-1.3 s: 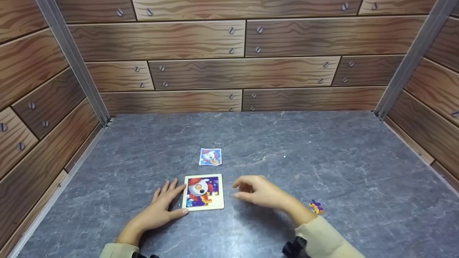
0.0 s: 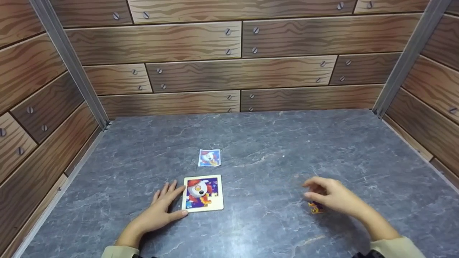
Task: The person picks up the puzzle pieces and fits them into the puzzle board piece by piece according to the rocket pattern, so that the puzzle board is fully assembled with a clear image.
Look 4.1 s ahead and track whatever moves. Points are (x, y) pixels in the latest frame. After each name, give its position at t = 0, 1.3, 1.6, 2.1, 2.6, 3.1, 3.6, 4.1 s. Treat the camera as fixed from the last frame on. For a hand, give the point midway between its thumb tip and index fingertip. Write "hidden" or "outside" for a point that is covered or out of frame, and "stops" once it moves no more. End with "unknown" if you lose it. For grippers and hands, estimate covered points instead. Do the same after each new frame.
purple and orange jigsaw piece: (316, 207) (317, 206) (314, 205) (290, 198) (261, 196) (235, 198) (219, 198) (215, 202)
right hand: (307, 193) (324, 210) (321, 208) (298, 203) (269, 201) (245, 202) (230, 202) (225, 203)

